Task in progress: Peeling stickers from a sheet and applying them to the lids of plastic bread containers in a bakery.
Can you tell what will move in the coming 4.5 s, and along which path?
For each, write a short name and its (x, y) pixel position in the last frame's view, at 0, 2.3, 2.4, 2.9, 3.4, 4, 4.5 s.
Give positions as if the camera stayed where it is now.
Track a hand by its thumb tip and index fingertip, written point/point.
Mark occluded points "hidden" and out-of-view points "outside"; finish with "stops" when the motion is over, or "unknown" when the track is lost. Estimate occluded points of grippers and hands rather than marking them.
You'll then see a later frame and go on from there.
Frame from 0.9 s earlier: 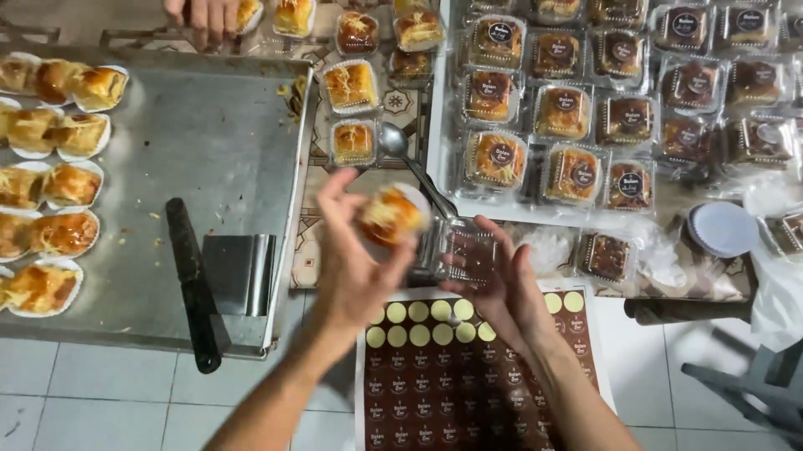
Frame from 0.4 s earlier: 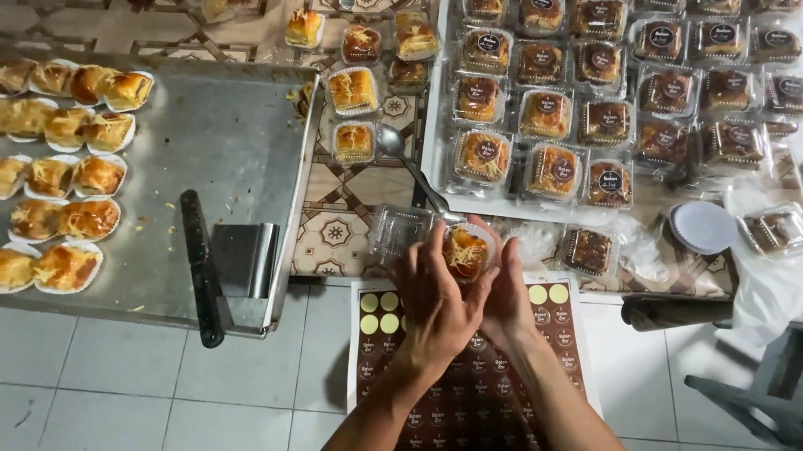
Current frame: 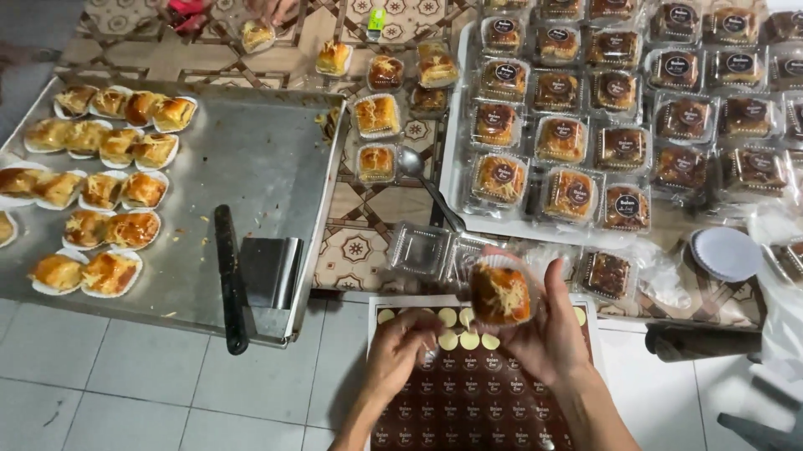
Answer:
cheese-topped pastry in white paper cup: (502, 293) (284, 53) stops
clear plastic clamshell container: (494, 301) (282, 56) stops
left hand: (427, 334)/(437, 325) (199, 16)/(189, 41) (211, 12)/(190, 8) (425, 258)/(433, 245) (500, 286)/(488, 273) (506, 276)/(488, 269) (506, 277)/(489, 271)

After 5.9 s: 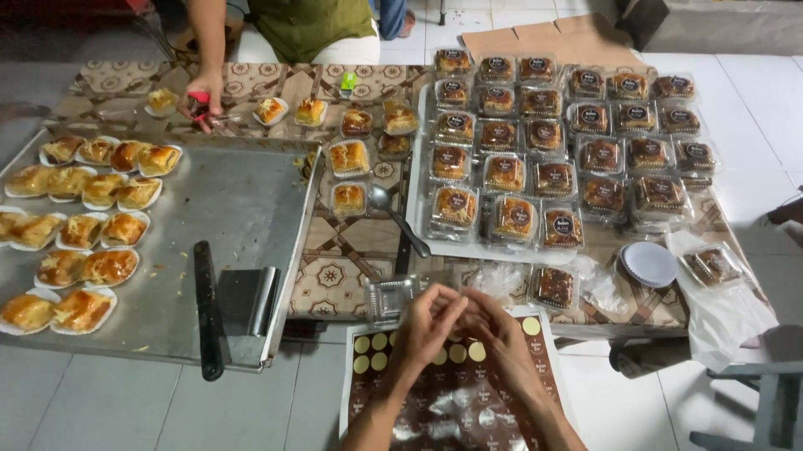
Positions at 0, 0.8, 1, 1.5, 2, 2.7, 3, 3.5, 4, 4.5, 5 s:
left hand: (462, 300)/(461, 305) (468, 305)/(462, 295) (460, 304)/(456, 295) (465, 309)/(459, 297) (460, 305)/(462, 301) (456, 312)/(457, 307) (457, 314)/(456, 307) (450, 306)/(455, 313) (444, 306)/(447, 312) (455, 311)/(451, 305) (458, 313)/(452, 304)
right hand: (471, 318)/(463, 291) (460, 327)/(458, 294) (457, 326)/(457, 297) (459, 324)/(458, 300) (458, 322)/(458, 300) (470, 321)/(464, 305) (468, 322)/(461, 305) (470, 320)/(473, 300) (482, 315)/(489, 292) (457, 324)/(461, 303) (454, 331)/(461, 308)

